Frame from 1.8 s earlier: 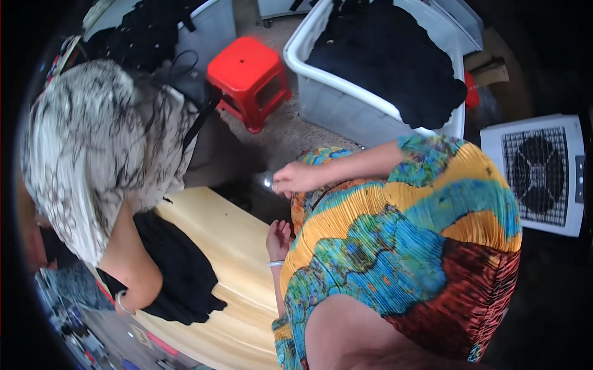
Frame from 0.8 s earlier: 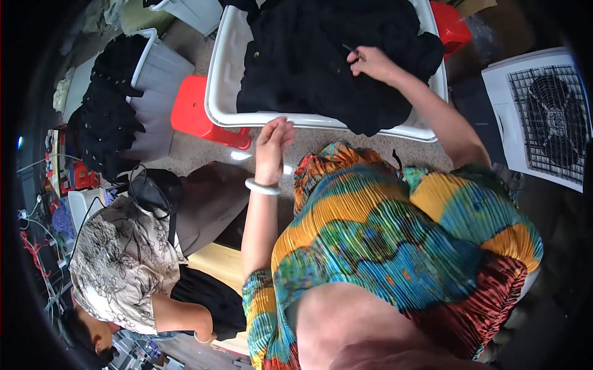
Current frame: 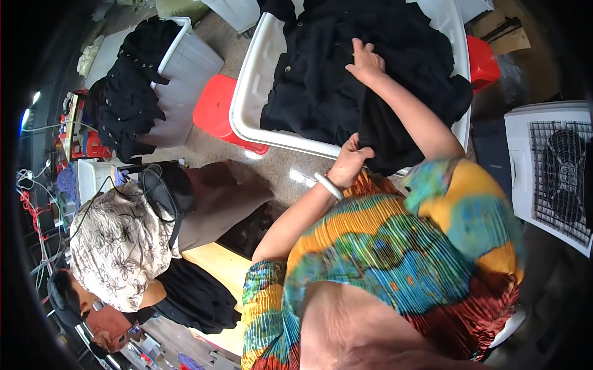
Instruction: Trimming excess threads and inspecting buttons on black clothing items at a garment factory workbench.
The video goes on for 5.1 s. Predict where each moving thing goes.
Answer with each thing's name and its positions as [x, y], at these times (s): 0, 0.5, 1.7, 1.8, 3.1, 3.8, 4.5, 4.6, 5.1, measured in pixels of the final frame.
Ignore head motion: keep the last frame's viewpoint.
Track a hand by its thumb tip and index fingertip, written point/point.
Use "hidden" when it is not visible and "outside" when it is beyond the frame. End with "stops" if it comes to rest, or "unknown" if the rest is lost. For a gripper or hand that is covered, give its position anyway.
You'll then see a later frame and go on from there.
black buttoned cardigan: [366, 106] [353, 120] [212, 334] [239, 363] [291, 351] [289, 342] [289, 362] [290, 359] [290, 355]
thread snips: [374, 74] [369, 70] hidden hidden outside [264, 346] [249, 365] [249, 360] [261, 352]
left hand: [373, 153]/[376, 138] [360, 195]/[370, 188] outside outside [305, 367]/[309, 360] [289, 350]/[287, 344] [300, 369]/[290, 369] [300, 368]/[291, 367] [296, 363]/[291, 364]
right hand: [349, 65]/[357, 45] [360, 82]/[373, 73] [129, 244]/[121, 234] [130, 280]/[146, 303] outside/[316, 369] [277, 349]/[274, 347] [262, 364]/[259, 364] [260, 360]/[258, 359] [273, 354]/[269, 353]

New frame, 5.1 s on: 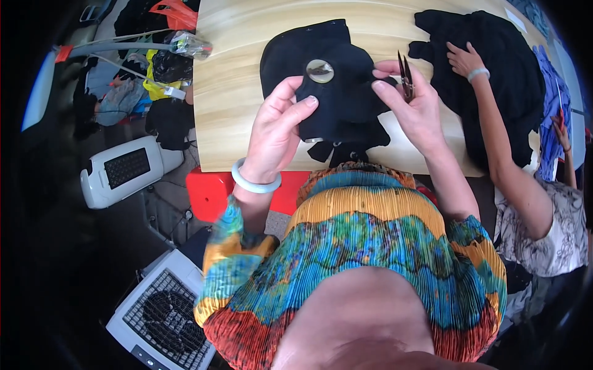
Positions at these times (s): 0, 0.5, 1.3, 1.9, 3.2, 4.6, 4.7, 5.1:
black buttoned cardigan: [329, 88] [315, 68] [328, 84] [321, 81] [312, 82] [313, 78] stops
thread snips: [406, 79] [353, 91] [376, 96] [350, 101] [337, 106] [349, 104] [347, 106] [357, 103]
left hand: [310, 98]/[314, 77] [308, 88]/[316, 86] [308, 82]/[330, 74] [299, 88]/[329, 82] [306, 91]/[336, 86] [311, 87]/[333, 83] stops
right hand: [376, 86]/[380, 70] [337, 93]/[342, 81] [373, 109]/[378, 82] [362, 111]/[359, 89] [350, 111]/[347, 96] [353, 113]/[354, 97] [353, 116]/[354, 98] [344, 118]/[350, 92]

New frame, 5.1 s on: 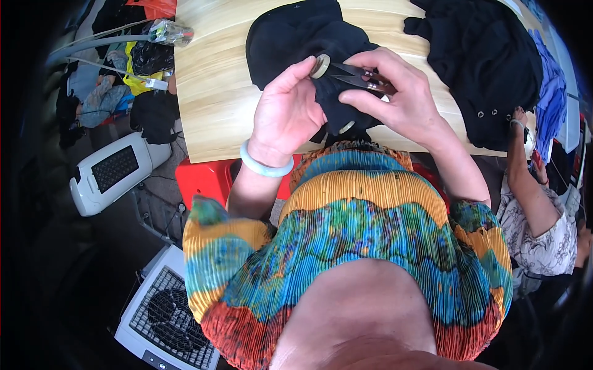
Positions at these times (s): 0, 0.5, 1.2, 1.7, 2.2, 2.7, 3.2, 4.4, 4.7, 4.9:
black buttoned cardigan: [313, 51] [321, 57] [325, 53] [333, 48] [332, 54] [319, 40] [331, 56] [332, 52] [330, 51] [324, 43]
thread snips: [363, 79] [379, 62] [361, 83] [354, 90] [379, 45] [358, 67] [380, 43] [371, 37] [374, 49] [359, 71]
left hand: [309, 59]/[337, 55] [310, 57]/[336, 51] [292, 65]/[320, 47] [288, 78]/[308, 49] [297, 64]/[319, 45] [304, 58]/[327, 50] [297, 56]/[326, 42] [296, 60]/[324, 43] [292, 56]/[327, 42] [287, 58]/[315, 43]
right hand: [349, 95]/[355, 67] [364, 69]/[369, 68] [369, 94]/[365, 79] [354, 103]/[356, 90] [379, 57]/[378, 48] [345, 74]/[351, 59] [377, 58]/[379, 45] [372, 50]/[372, 44] [361, 55]/[365, 38] [347, 83]/[355, 64]

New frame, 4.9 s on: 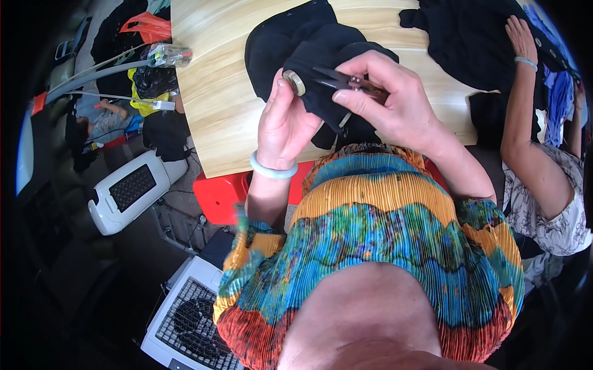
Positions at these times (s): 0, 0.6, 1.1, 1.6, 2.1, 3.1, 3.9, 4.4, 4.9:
black buttoned cardigan: [313, 55] [315, 55] [321, 66] [314, 53] [325, 68] [321, 67] [327, 59] [330, 68] [323, 68]
thread snips: [350, 82] [343, 87] [362, 47] [345, 87] [384, 60] [365, 67] [352, 98] [374, 32] [359, 82]
left hand: [279, 77]/[305, 56] [288, 86]/[303, 66] [283, 81]/[311, 59] [297, 76]/[323, 66] [288, 79]/[316, 59] [295, 87]/[317, 67] [287, 97]/[303, 65] [291, 80]/[306, 58] [268, 46]/[299, 36]
right hand: [339, 97]/[345, 75] [332, 103]/[340, 83] [349, 63]/[352, 47] [338, 91]/[331, 72] [358, 68]/[360, 59] [352, 75]/[358, 60] [348, 109]/[354, 95] [373, 51]/[372, 43] [341, 94]/[341, 69]

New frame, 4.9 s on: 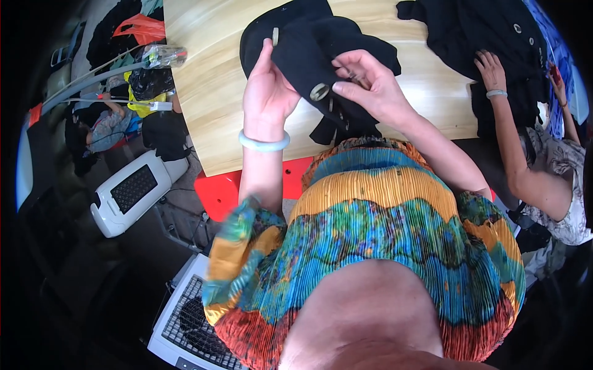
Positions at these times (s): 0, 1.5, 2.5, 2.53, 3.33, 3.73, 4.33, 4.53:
black buttoned cardigan: [317, 63] [328, 76] [335, 51] [338, 49] [398, 12] outside [367, 61] [370, 67]
thread snips: [354, 76] [417, 32] [415, 60] [416, 59] outside outside outside outside
left hand: [260, 42]/[292, 32] [295, 111]/[305, 71] [338, 71]/[350, 58] [341, 72]/[352, 60] outside unknown
right hand: [337, 89]/[336, 63] [387, 44]/[395, 31] [390, 68]/[382, 56] [394, 67]/[382, 56] outside outside [387, 4]/outside [378, 3]/outside

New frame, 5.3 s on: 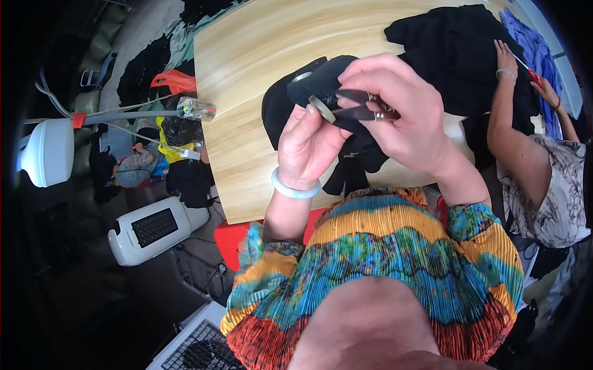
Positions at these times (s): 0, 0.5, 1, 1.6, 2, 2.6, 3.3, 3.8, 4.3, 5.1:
black buttoned cardigan: [315, 97] [334, 101] [334, 103] [348, 90] [332, 108] [336, 116] [345, 128] [326, 115] [339, 94] [321, 108]
thread snips: [369, 106] [383, 136] [369, 127] [353, 118] [362, 99] [390, 57] [364, 65] [384, 113] [414, 74] [371, 101]
left hand: [303, 110]/[328, 76] [299, 130]/[309, 85] [303, 138]/[307, 92] [316, 127]/[322, 91] [283, 97]/[309, 75] [299, 96]/[328, 88] [310, 113]/[331, 95] [322, 112]/[330, 106] [341, 103]/[348, 86] [280, 116]/[320, 76]
right hand: [355, 104]/[349, 87] [378, 148]/[380, 117] unknown

